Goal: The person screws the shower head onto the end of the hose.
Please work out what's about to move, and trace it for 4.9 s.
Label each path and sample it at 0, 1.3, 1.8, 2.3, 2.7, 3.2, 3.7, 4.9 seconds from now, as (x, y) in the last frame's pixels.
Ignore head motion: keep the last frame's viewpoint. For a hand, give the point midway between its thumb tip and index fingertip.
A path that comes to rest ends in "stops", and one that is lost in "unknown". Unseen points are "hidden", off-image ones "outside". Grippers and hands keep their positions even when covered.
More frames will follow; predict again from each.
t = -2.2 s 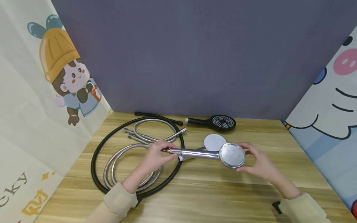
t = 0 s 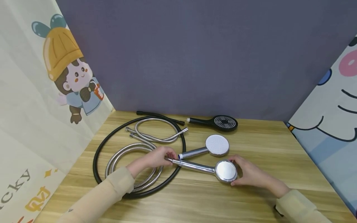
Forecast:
left hand: (175, 164) (177, 149) (181, 139) (185, 135) (185, 136) (184, 138) (182, 141) (182, 138)
right hand: (231, 173) (236, 155) (232, 149) (229, 149) (227, 150) (227, 149) (227, 150) (228, 146)

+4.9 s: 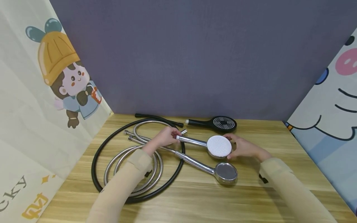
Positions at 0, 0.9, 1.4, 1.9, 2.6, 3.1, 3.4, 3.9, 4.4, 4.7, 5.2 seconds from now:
white-faced chrome shower head: (209, 145) (212, 137) (212, 137) (210, 131) (208, 122) (206, 119) (206, 117) (210, 117) (215, 117) (217, 118) (218, 119)
left hand: (182, 140) (182, 134) (182, 136) (178, 134) (176, 132) (177, 131) (177, 131) (181, 132) (188, 133) (192, 135) (195, 138)
right hand: (228, 147) (234, 139) (235, 138) (238, 131) (237, 126) (234, 123) (229, 123) (213, 128) (208, 126) (208, 126) (211, 127)

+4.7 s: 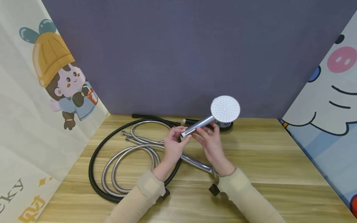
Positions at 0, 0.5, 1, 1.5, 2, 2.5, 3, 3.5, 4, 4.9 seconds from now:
white-faced chrome shower head: (214, 117) (214, 118) (216, 118) (221, 117) (230, 117) (233, 117) (231, 117) (230, 117) stops
left hand: (189, 134) (192, 137) (194, 139) (193, 138) (183, 134) (180, 132) (180, 133) (179, 136) stops
right hand: (205, 125) (208, 126) (210, 126) (215, 125) (223, 124) (226, 123) (225, 122) (223, 123) stops

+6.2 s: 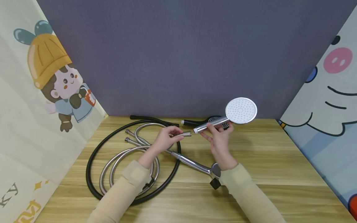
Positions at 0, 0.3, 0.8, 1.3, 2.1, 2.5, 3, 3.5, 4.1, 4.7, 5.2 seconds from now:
left hand: (185, 136) (186, 135) (187, 135) (188, 134) (189, 134) (189, 134) (189, 133) stops

